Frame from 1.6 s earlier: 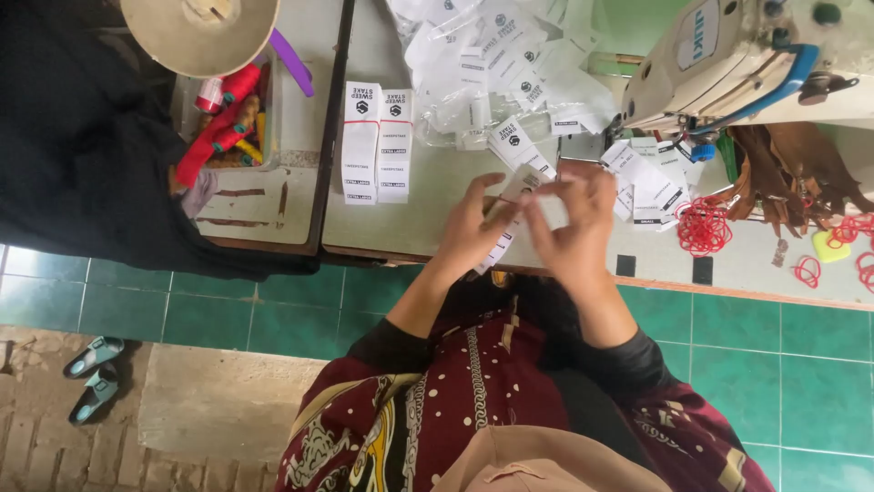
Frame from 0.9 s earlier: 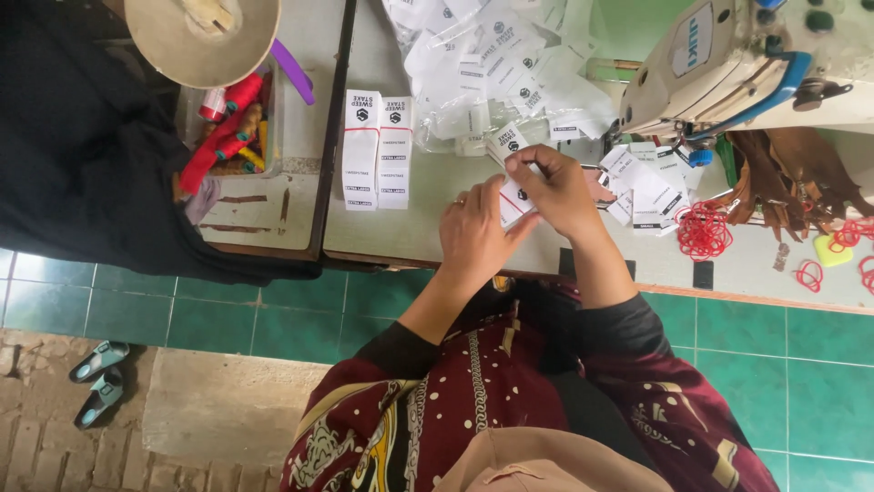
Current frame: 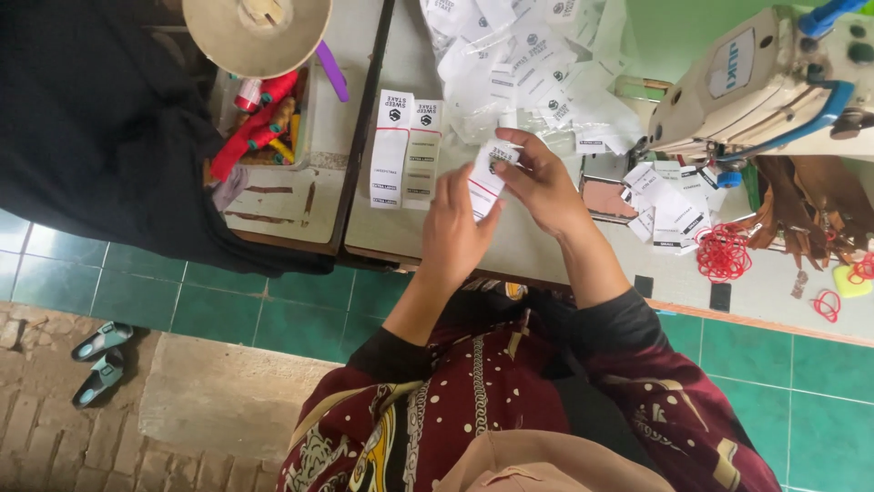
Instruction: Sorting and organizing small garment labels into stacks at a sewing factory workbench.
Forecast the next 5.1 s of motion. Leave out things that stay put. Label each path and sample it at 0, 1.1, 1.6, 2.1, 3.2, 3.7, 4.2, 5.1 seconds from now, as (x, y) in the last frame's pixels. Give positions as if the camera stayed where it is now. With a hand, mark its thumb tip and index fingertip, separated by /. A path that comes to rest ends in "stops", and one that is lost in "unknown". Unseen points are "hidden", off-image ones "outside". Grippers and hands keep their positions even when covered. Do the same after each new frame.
label stack with red rubber band: (488, 178) (425, 148) stops
clear plastic bag of labels: (526, 68) (526, 68) (522, 11) outside (523, 35) (524, 69) stops
left hand: (498, 202)/(469, 162) (498, 125)/(503, 109) (518, 147)/(519, 125) (518, 148)/(515, 112) (522, 150)/(505, 109) (500, 156)/(514, 148) (533, 177)/(521, 137) (500, 169)/(501, 158)
right hand: (501, 165)/(502, 134) (530, 156)/(526, 153) (525, 58)/(556, 52) (515, 52)/outside (522, 99)/(536, 106) (504, 227)/(527, 178) (577, 166)/(575, 131) (547, 201)/(538, 186)

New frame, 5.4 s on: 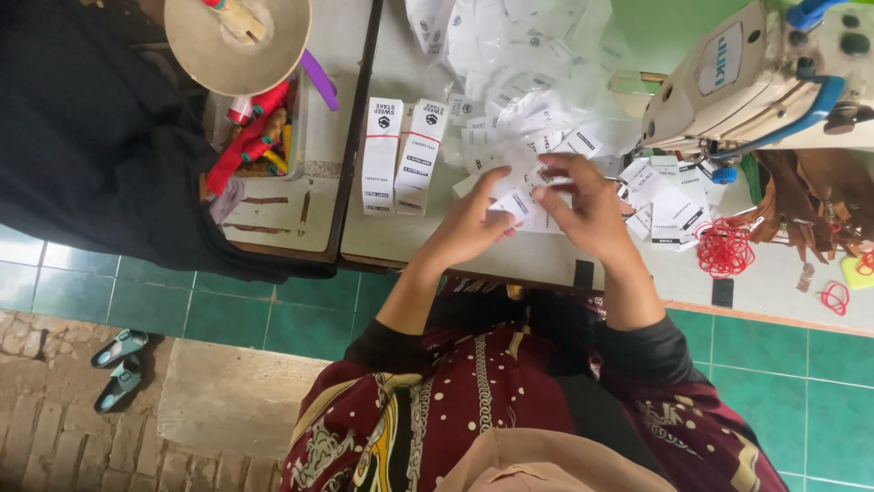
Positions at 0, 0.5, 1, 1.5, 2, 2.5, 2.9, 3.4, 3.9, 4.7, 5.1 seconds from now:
unbanded stack of white labels: (509, 208) (492, 174) (482, 191) (456, 192) (460, 195) (492, 241) (450, 240) (456, 243) (475, 221) (482, 210) (481, 211)
white printed label: hidden hidden hidden hidden (523, 191) (486, 229) hidden hidden hidden hidden hidden
white printed label: hidden hidden hidden hidden hidden hidden hidden hidden (535, 178) (506, 176) (505, 177)
white printed label: hidden hidden hidden hidden hidden hidden hidden hidden hidden (562, 170) (539, 197)
left hand: (511, 217)/(509, 170) (506, 182)/(499, 169) (477, 163)/(492, 158) (445, 161)/(465, 158) (453, 166)/(473, 164) (460, 176)/(513, 185) (452, 206)/(455, 185) (450, 200)/(458, 182) (494, 192)/(491, 176) (504, 171)/(500, 186) (503, 172)/(500, 187)
right hand: (536, 192)/(537, 168) (529, 200)/(518, 197) (509, 197)/(511, 183) (490, 213)/(484, 199) (541, 178)/(535, 190) (485, 198)/(483, 194) (519, 193)/(512, 182) (487, 201)/(480, 191) (548, 175)/(546, 169) (578, 169)/(576, 164) (527, 183)/(525, 187)

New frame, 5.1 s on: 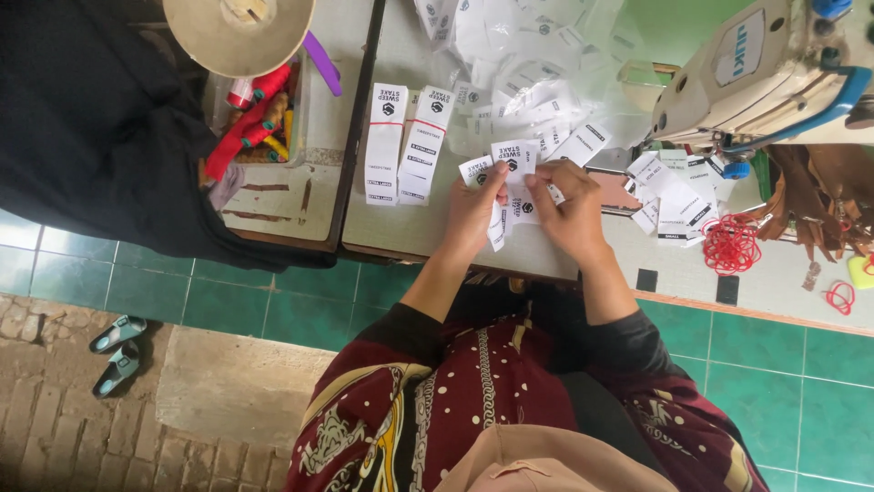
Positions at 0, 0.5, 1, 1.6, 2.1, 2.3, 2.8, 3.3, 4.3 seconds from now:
unbanded stack of white labels: (486, 202) (487, 203) (488, 195) (481, 181) (462, 190) (468, 201) (496, 217) (492, 207) (487, 207)
white printed label: (546, 189) (534, 162) hidden hidden hidden hidden hidden hidden hidden
white printed label: hidden hidden hidden hidden hidden (501, 213) (509, 179) hidden hidden
left hand: (510, 163)/(506, 178) (508, 160)/(506, 175) (449, 143)/(507, 144) (469, 145)/(474, 121) (432, 138)/(433, 123) (451, 151)/(452, 141) (454, 154)/(487, 150) (509, 170)/(483, 144) (474, 164)/(468, 144)
right hand: (535, 175)/(533, 178) (530, 170)/(536, 179) (503, 180)/(504, 156) (523, 188)/(517, 158) (508, 206)/(505, 180) (514, 198)/(499, 191) (514, 203)/(504, 177) (518, 221)/(515, 210) (499, 218)/(494, 209)

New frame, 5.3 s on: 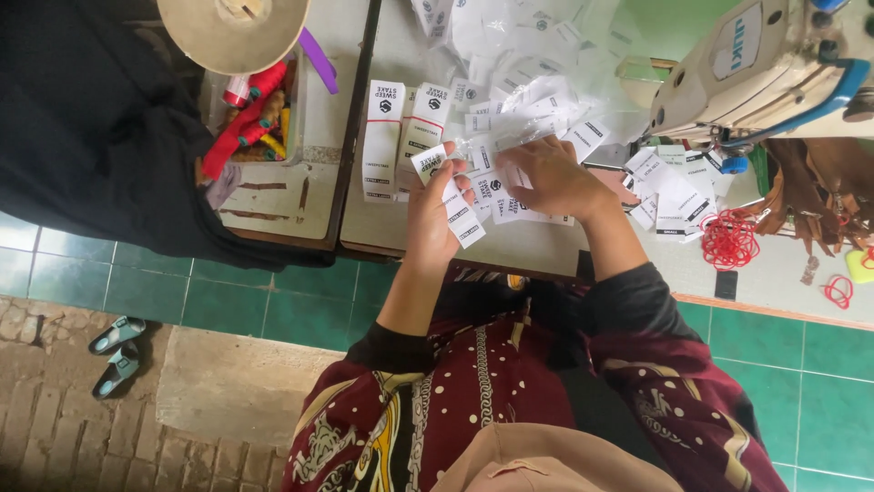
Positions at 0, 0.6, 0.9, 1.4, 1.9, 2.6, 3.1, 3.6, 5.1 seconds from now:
unbanded stack of white labels: (453, 202) (458, 208) (479, 199) (491, 184) (492, 184) (493, 200) (474, 207) (479, 226) (468, 227)
white printed label: hidden (527, 164) (519, 145) (528, 154) (564, 143) hidden hidden hidden hidden
left hand: (449, 165)/(452, 147) (471, 174)/(461, 158) (508, 168)/(486, 148) (513, 138)/(499, 147) (496, 133)/(501, 136) (490, 158)/(507, 151) (459, 162)/(462, 146) (472, 181)/(474, 177) (473, 177)/(477, 171)
right hand: (517, 192)/(502, 173) (524, 167)/(517, 166) (538, 154)/(534, 137) (553, 154)/(541, 152) (569, 134)/(564, 132) (498, 179)/(502, 173) (495, 219)/(493, 199) (529, 169)/(539, 151) (558, 181)/(559, 153)

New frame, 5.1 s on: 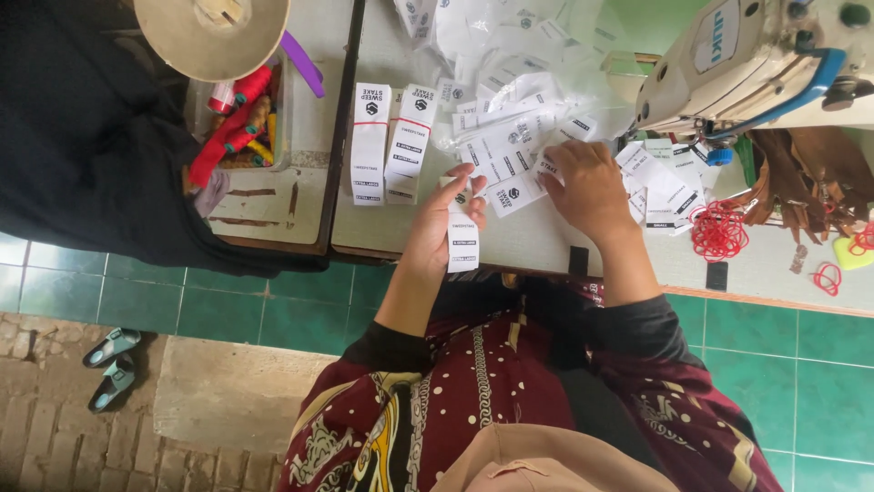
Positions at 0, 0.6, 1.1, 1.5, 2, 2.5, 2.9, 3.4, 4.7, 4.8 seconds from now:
unbanded stack of white labels: (462, 227) (460, 224) (460, 224) (486, 216) (508, 216) (513, 209) (516, 213) (518, 214) (504, 213) (504, 213)
white printed label: hidden hidden (513, 182) (532, 150) (544, 166) (545, 161) (548, 160) (549, 167) (542, 174) (541, 174)
left hand: (465, 176)/(469, 170) (461, 173)/(464, 166) (465, 174)/(463, 166) (511, 169)/(502, 152) (533, 161)/(529, 168) (530, 156)/(526, 168) (530, 160)/(528, 171) (531, 162)/(530, 171) (521, 163)/(518, 165) (521, 163)/(517, 164)
right hand: (549, 178)/(550, 150) (520, 200)/(503, 184) (517, 189)/(508, 184) (546, 140)/(551, 134) (554, 154)/(552, 145) (544, 167)/(559, 146) (572, 158)/(574, 157) (568, 162)/(573, 156) (551, 170)/(551, 158) (551, 170)/(551, 158)

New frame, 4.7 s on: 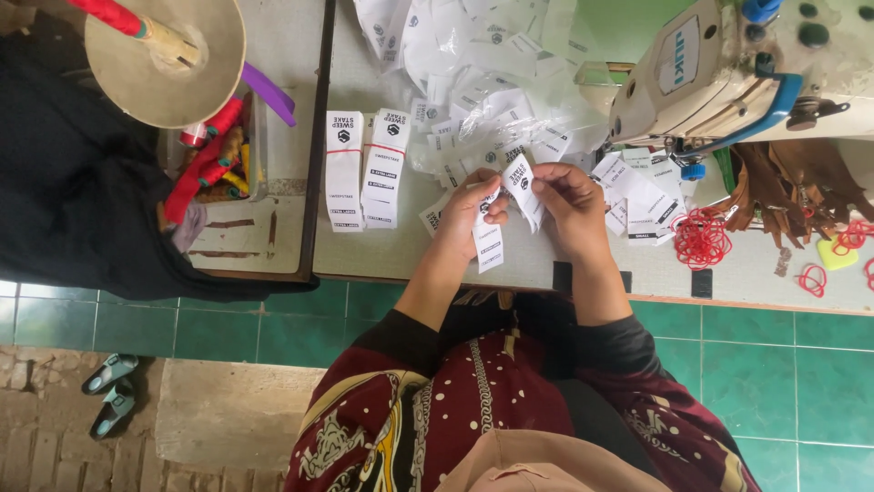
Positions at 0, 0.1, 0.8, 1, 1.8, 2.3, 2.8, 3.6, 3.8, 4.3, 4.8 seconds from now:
unbanded stack of white labels: (488, 230) (487, 229) (495, 230) (495, 231) (498, 236) (499, 239) (499, 242) (498, 220) (496, 211) (492, 208) (485, 205)
white printed label: (523, 189) (522, 188) (524, 187) (522, 184) (536, 194) (537, 196) (526, 209) (513, 217) (513, 217) (514, 228) (526, 205)
left hand: (501, 178)/(498, 180) (500, 178)/(497, 180) (503, 168)/(505, 177) (500, 167)/(500, 174) (519, 183)/(519, 190) (526, 188)/(524, 189) (517, 185)/(512, 188) (490, 176)/(491, 150) (476, 168)/(484, 145) (470, 163)/(478, 146) (488, 171)/(485, 145)
right hand: (532, 183)/(531, 172) (532, 184)/(531, 171) (521, 181)/(525, 167) (527, 182)/(533, 175) (529, 181)/(530, 172) (531, 183)/(531, 172) (520, 196)/(535, 152) (503, 198)/(515, 189) (505, 196)/(510, 196) (507, 214)/(515, 212) (512, 190)/(522, 194)

